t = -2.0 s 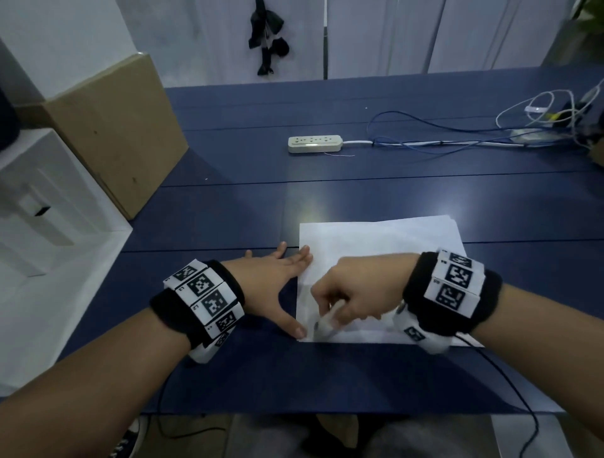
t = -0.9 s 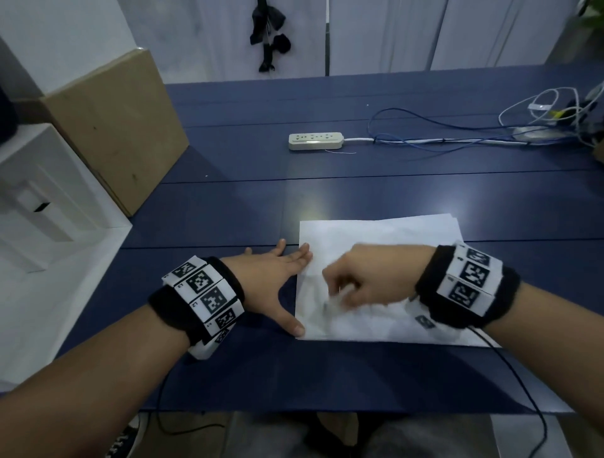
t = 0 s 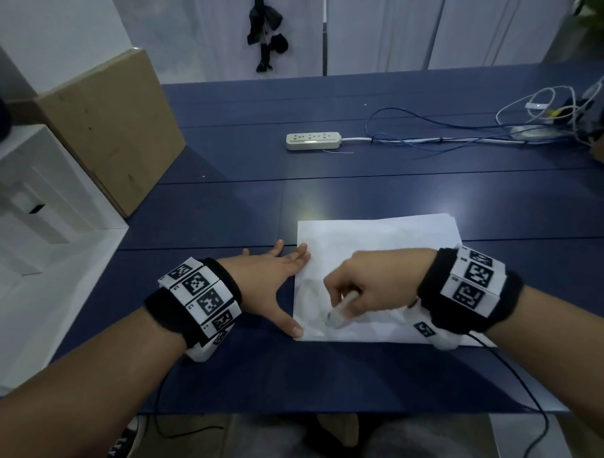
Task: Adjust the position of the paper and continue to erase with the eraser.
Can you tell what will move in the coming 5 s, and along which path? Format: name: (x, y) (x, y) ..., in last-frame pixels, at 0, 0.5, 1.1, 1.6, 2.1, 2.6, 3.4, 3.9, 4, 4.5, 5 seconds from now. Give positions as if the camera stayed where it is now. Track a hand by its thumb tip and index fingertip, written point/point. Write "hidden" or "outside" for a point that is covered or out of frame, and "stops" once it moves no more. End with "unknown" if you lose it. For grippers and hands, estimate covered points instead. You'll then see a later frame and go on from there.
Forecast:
white stick eraser: (342, 311) (339, 288) (342, 267) (349, 313) (348, 309) (345, 278) (348, 283) (350, 252) (349, 272) (357, 318) (353, 310)
left hand: (299, 337)/(306, 253) (299, 337)/(307, 254) (307, 328)/(316, 258) (309, 324)/(319, 257) (314, 323)/(319, 257) (313, 324)/(318, 262) (313, 324)/(321, 257) stops
right hand: (337, 318)/(345, 309) (329, 297)/(342, 286) (334, 273)/(345, 265) (346, 313)/(351, 305) (351, 305)/(351, 301) (344, 282)/(350, 275) (347, 288)/(350, 280) (340, 257)/(356, 251) (346, 276)/(357, 271) (361, 312)/(360, 307) (357, 308)/(357, 301)

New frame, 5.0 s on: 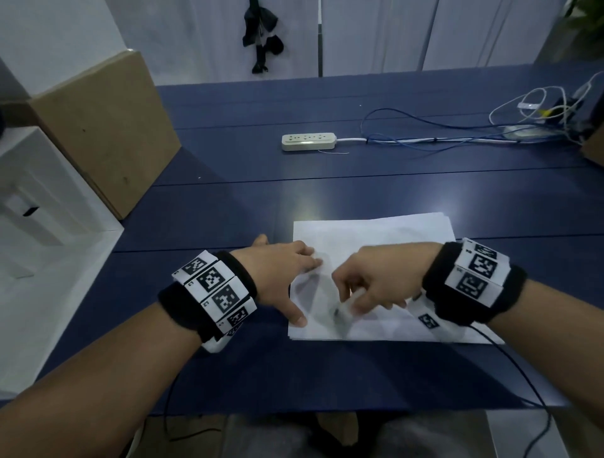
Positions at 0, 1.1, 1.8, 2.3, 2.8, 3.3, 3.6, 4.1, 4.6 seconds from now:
white stick eraser: (348, 309) (351, 282) (353, 256) (351, 273) (356, 316) (356, 297) (359, 314) (360, 303) (355, 271)
left hand: (307, 324)/(320, 258) (307, 325)/(322, 264) (307, 324)/(328, 263) (308, 324)/(328, 263) (320, 323)/(325, 265) stops
right hand: (353, 306)/(353, 300) (351, 284)/(358, 280) (345, 261)/(360, 255) (348, 277)/(360, 271) (357, 316)/(359, 307) (357, 297)/(359, 292) (363, 311)/(363, 304) (361, 305)/(361, 299) (353, 279)/(357, 271)

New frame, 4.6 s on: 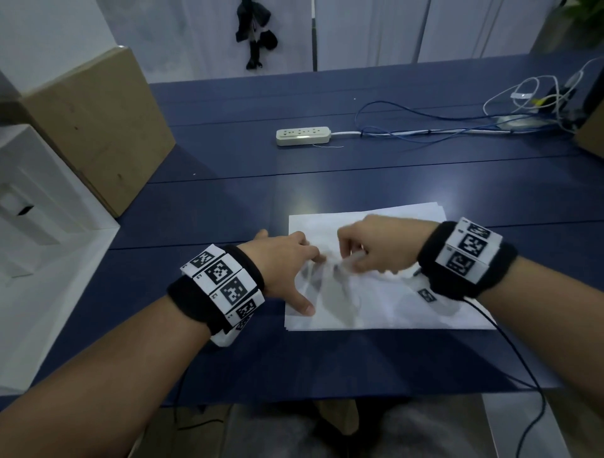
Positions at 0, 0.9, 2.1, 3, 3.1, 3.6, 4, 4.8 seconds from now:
white stick eraser: (349, 262) (356, 252) (357, 250) (359, 259) (362, 304) (363, 294) stops
right hand: (348, 270)/(351, 262) (348, 260)/(364, 254) (349, 254)/(362, 249) (358, 262)/(367, 257) (367, 301)/(369, 296) stops

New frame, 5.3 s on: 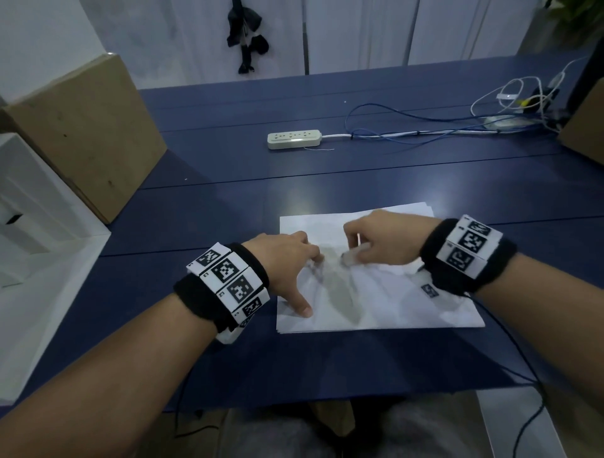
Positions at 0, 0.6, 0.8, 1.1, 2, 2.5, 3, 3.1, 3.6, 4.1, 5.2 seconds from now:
white stick eraser: (354, 254) (361, 299) (357, 261) (363, 297) (354, 254) (358, 256) (360, 302) (360, 291) (354, 262) (359, 270) (365, 269)
right hand: (347, 263)/(360, 257) (360, 300)/(363, 294) (351, 268)/(362, 263) (367, 300)/(366, 296) (348, 259)/(362, 254) (351, 261)/(365, 256) (363, 298)/(367, 293) (360, 293)/(362, 288) (345, 270)/(360, 262) (353, 275)/(367, 269) (363, 275)/(370, 270)

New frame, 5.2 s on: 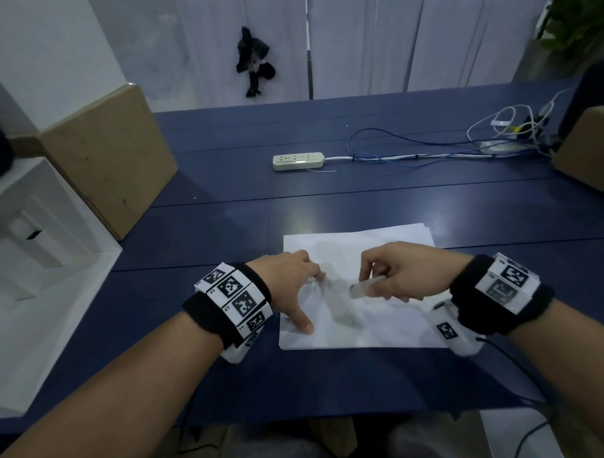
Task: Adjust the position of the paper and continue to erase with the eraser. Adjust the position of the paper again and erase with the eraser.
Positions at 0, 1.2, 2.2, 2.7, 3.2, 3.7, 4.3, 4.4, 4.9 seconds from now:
white stick eraser: (364, 287) (373, 241) (373, 259) (373, 234) (378, 265) (380, 267) (376, 234) (383, 262) (384, 263)
left hand: (311, 331)/(323, 276) (351, 282)/(340, 252) (353, 281)/(340, 252) (354, 280)/(341, 250) (354, 279)/(342, 248) (354, 281)/(341, 250) (353, 280)/(344, 247) (353, 281)/(341, 248) (355, 281)/(351, 243)
right hand: (363, 294)/(369, 289) (375, 242)/(378, 241) (376, 262)/(378, 259) (368, 237)/(379, 235) (381, 262)/(381, 260) (381, 270)/(386, 266) (371, 238)/(382, 235) (382, 262)/(387, 257) (382, 264)/(387, 259)

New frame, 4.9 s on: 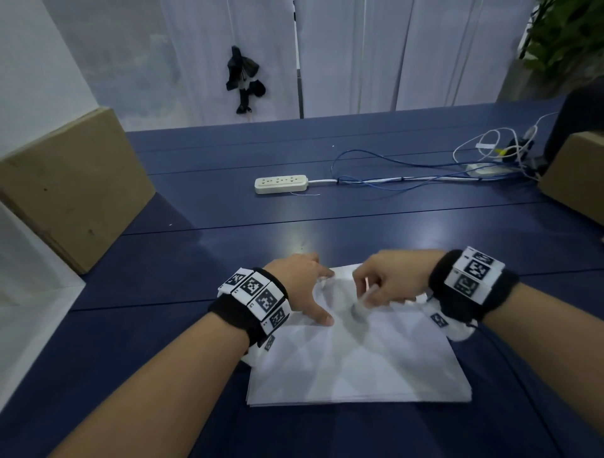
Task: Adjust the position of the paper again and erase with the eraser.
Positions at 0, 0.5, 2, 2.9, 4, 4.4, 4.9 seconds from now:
white stick eraser: (365, 302) (364, 264) (366, 301) (366, 270) (371, 306) (366, 305) (371, 264)
left hand: (334, 322)/(332, 276) (333, 321)/(327, 280) (332, 322)/(331, 273) (333, 323)/(342, 269) (333, 323)/(343, 268) (334, 322)/(341, 269) (334, 320)/(334, 270)
right hand: (363, 303)/(369, 298) (356, 271)/(368, 267) (368, 302)/(372, 297) (367, 276)/(373, 272) (376, 307)/(376, 304) (369, 309)/(370, 306) (370, 270)/(377, 269)

